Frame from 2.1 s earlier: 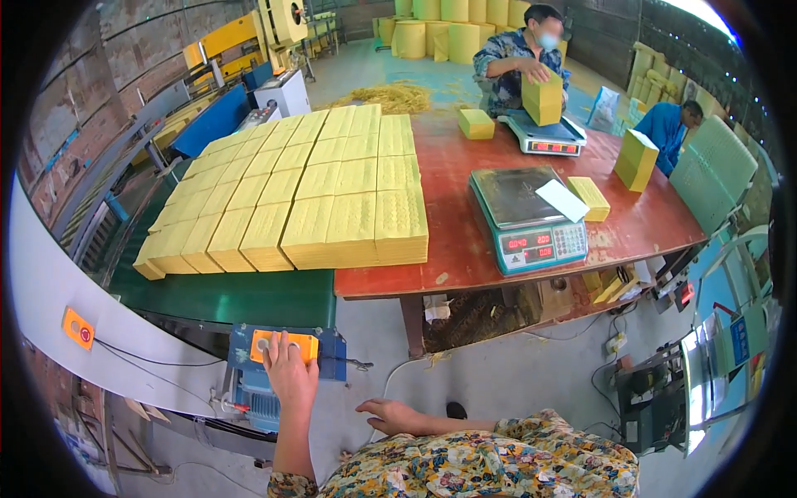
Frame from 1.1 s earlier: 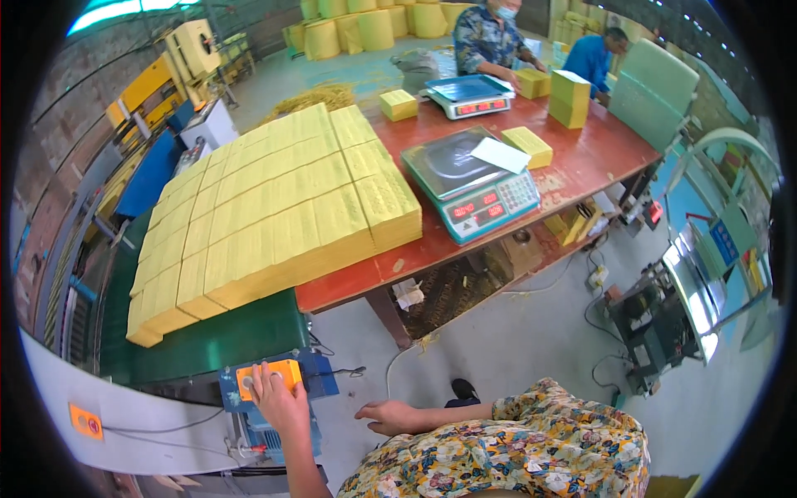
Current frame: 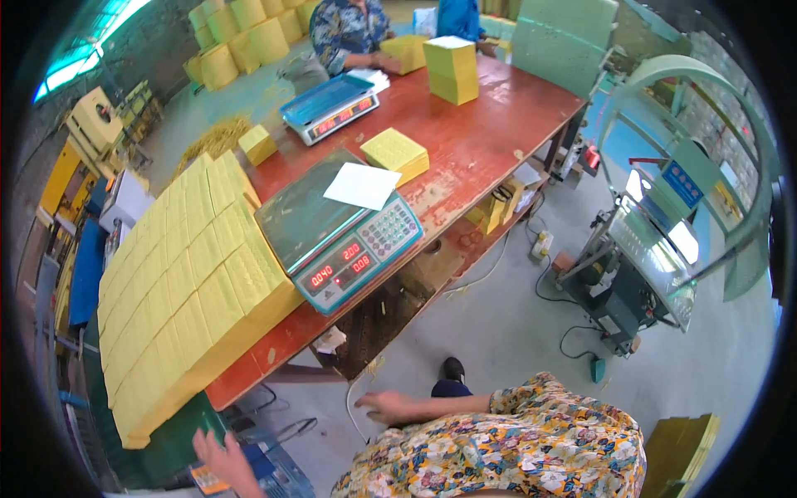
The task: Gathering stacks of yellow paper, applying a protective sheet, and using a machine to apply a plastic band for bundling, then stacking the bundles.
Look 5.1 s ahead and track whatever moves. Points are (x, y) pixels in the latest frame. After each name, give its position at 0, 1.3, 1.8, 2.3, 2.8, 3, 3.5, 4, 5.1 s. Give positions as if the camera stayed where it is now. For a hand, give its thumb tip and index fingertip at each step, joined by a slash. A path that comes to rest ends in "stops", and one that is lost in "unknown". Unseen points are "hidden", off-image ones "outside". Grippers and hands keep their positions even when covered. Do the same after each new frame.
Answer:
teal digital scale with steel pan: (336, 232) (338, 232) (337, 223) (346, 219) (351, 210) stops
white paper sheet: (362, 186) (362, 186) (362, 186) (362, 186) (362, 186) (362, 186) (362, 186) (392, 158) (538, 182)
short yellow paper stack: (395, 154) (392, 148) (397, 135) stops
left hand: (226, 439)/(211, 435) (301, 311)/(311, 306) (295, 288)/(306, 281) (297, 266)/(310, 260) (311, 274)/(312, 278) (262, 267)/(258, 270) (244, 265)/(230, 260) (406, 227)/(399, 212) (491, 202)/(474, 174)
right hand: (370, 416)/(358, 406) (385, 181)/(376, 170) (407, 157)/(402, 151) (419, 177)/(409, 187) (442, 174)/(432, 181) (480, 191)/(471, 194) (439, 171)/(433, 166) (415, 159)/(418, 159) (549, 194)/(547, 194)

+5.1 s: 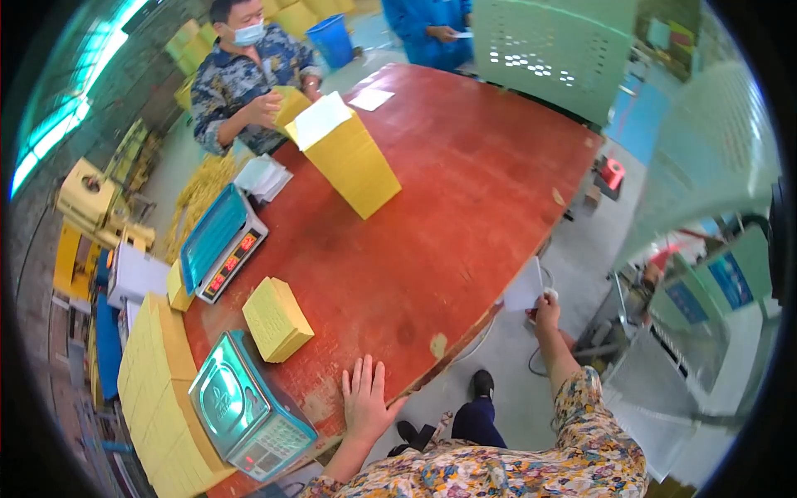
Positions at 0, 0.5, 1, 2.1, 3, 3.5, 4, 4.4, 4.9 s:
thick yellow paper stack: (202, 458) (202, 458) (202, 458) (202, 458) (211, 445) (217, 446) (244, 488) (196, 430) (208, 397)
left hand: (404, 399)/(380, 365) (409, 401)/(387, 369) (415, 409)/(385, 379) outside (210, 448)/(198, 439) (204, 438)/(195, 429) (228, 495)/(215, 484) (202, 446)/(201, 429) (229, 440)/(239, 429)
right hand: (539, 296)/(538, 294) (530, 258)/(531, 256) (475, 406)/(471, 402) (352, 491)/(347, 485) (288, 485)/(287, 483) (288, 482)/(285, 480) outside/(261, 494) (193, 468)/(176, 449) (199, 408)/(186, 391)

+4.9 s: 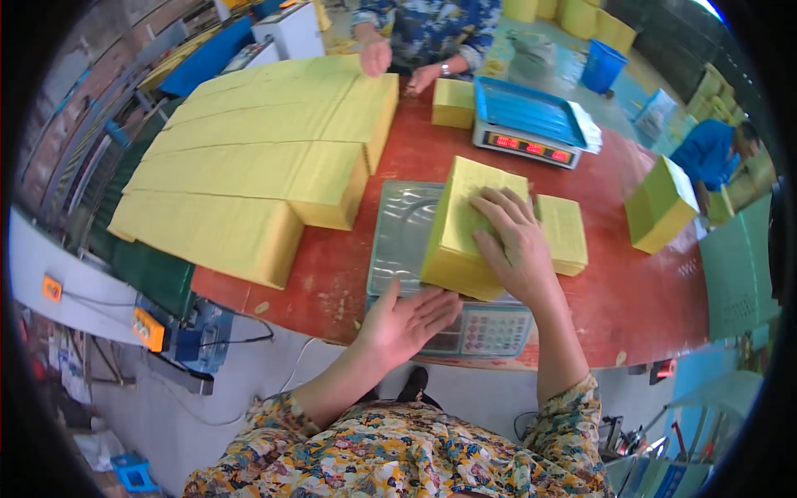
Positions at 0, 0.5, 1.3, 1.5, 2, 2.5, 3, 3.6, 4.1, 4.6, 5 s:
thick yellow paper stack: (476, 228) (468, 230) (468, 232) (468, 232) (468, 232) (468, 232) (468, 232) (468, 232) (468, 232) (453, 268) (453, 260)
thick yellow paper stack: (330, 183) (333, 186) (315, 291) (311, 308) (302, 326) (293, 331) (300, 324) (487, 176) (475, 180) (467, 172) (459, 166)
left hand: (409, 281)/(441, 283) (359, 173)/(328, 155) (334, 317)/(318, 261) (305, 351)/(284, 307) (288, 363)/(314, 343) (280, 351)/(290, 332) (243, 352)/(255, 321) (461, 139)/(469, 148) (449, 145)/(456, 155) (431, 168)/(443, 159) (425, 166)/(440, 162)
right hand: (481, 234)/(482, 202) (483, 242)/(486, 208) (296, 252)/(300, 243) (309, 272)/(318, 269) (316, 294)/(329, 293) (317, 327)/(332, 315) (368, 309)/(370, 281) (537, 193)/(516, 192) (526, 194)/(509, 199) (542, 180)/(511, 167) (526, 166)/(486, 159)

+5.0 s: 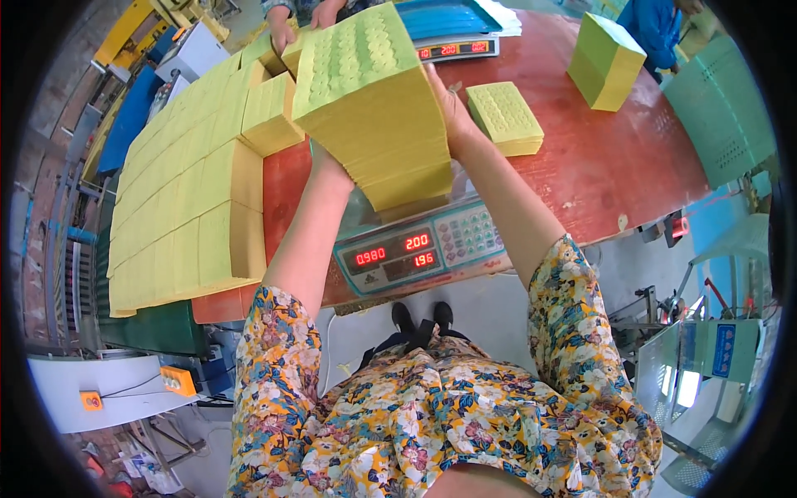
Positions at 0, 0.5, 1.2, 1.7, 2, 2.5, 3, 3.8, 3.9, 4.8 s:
thin bunch of yellow paper sheets: hidden hidden hidden hidden hidden (348, 44) (342, 42) (558, 220) (558, 213) (546, 209)
left hand: (337, 105)/(352, 96) (344, 105)/(356, 96) (285, 300)/(307, 287) (300, 313)/(321, 304) (287, 290)/(306, 280) (356, 92)/(351, 61) (338, 69)/(339, 63) (519, 277)/(523, 258) (502, 276)/(506, 267) (416, 289)/(424, 290)
right hand: (430, 61)/(392, 73) (439, 81)/(416, 73) (510, 296)/(488, 274) (500, 321)/(478, 298) (509, 297)/(486, 278) (524, 248)/(495, 248) (501, 261)/(480, 262) (572, 241)/(569, 218) (573, 232)/(569, 208) (565, 195)/(558, 176)

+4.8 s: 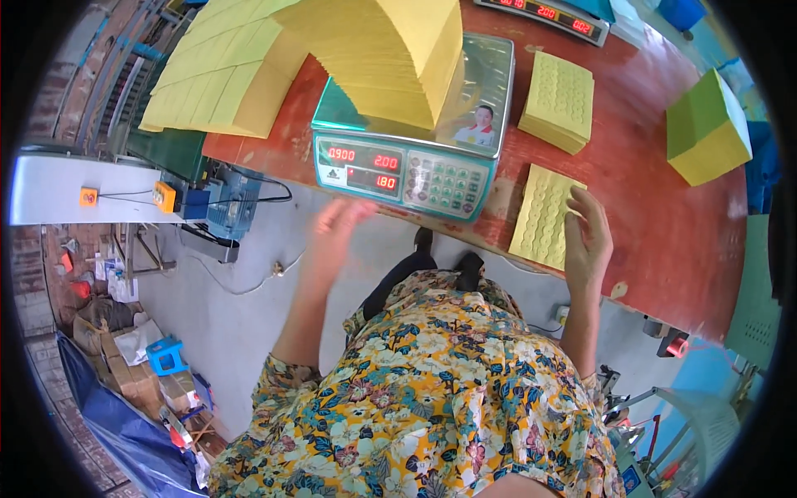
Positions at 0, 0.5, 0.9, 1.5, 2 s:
thick yellow paper stack: (405, 90) (405, 90) (425, 126) (426, 137) (568, 208)
thick yellow paper stack: (374, 31) (374, 31) (382, 37) (384, 48) (560, 122)
left hand: (356, 204)/(369, 210) outside outside/(371, 17) (350, 10)/(374, 27) (545, 61)/(546, 82)
right hand: (572, 214)/(577, 190) (477, 39)/(479, 25) (472, 51)/(469, 39) (443, 162)/(422, 155) (582, 228)/(565, 203)

